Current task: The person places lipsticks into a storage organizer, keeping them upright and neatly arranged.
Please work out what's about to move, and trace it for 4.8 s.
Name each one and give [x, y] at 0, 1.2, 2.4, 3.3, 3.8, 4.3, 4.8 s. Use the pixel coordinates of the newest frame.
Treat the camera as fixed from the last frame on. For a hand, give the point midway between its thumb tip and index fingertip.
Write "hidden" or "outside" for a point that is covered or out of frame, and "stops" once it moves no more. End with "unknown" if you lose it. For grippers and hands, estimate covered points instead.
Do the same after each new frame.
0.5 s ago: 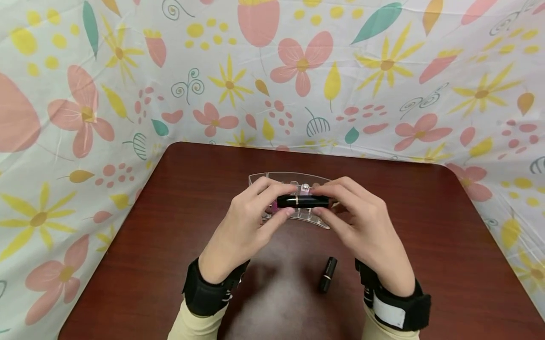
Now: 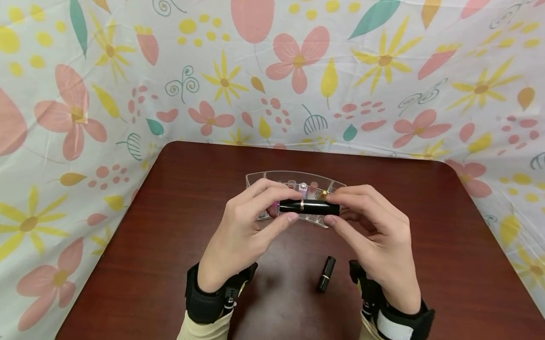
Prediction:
black lipstick with gold band: [309, 207] [303, 195] [306, 191] [306, 190] [306, 187] [305, 192] [297, 199]
left hand: [308, 207] [298, 196] [311, 197] [315, 189] [308, 186] [276, 182] [278, 191]
right hand: [335, 211] [333, 196] [327, 179] [316, 179] [316, 176] [312, 185] [304, 195]

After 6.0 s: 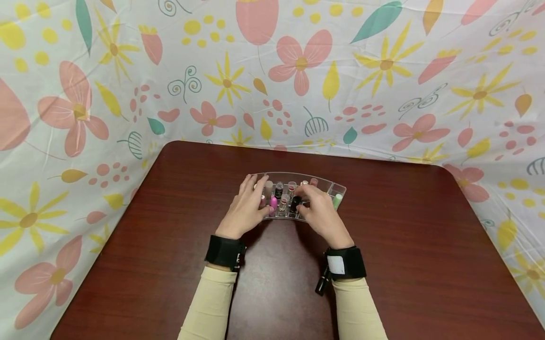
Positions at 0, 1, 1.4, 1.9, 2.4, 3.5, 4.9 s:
black lipstick with gold band: [324, 280] [324, 280] [335, 265] [332, 271] [332, 249] [316, 203] [308, 193]
left hand: [278, 192] [300, 194] [338, 270] [330, 278] [332, 252] [311, 205] [292, 188]
right hand: [304, 200] [331, 211] [340, 260] [335, 270] [342, 253] [338, 206] [333, 198]

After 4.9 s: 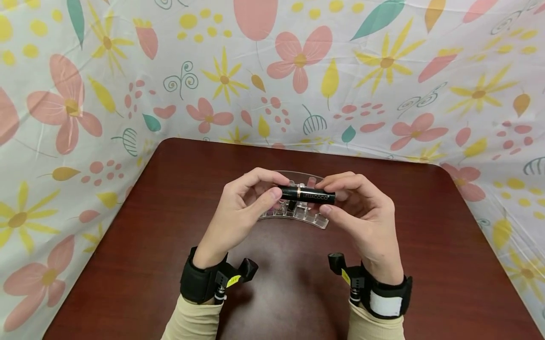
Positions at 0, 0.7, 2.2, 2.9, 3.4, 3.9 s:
black lipstick with gold band: [307, 195] [314, 196] [292, 195] [299, 188] [307, 197] [305, 199]
left hand: [290, 188] [301, 203] [306, 195] [300, 192] [292, 192] [292, 192]
right hand: [332, 199] [342, 186] [302, 184] [306, 180] [316, 194] [315, 198]

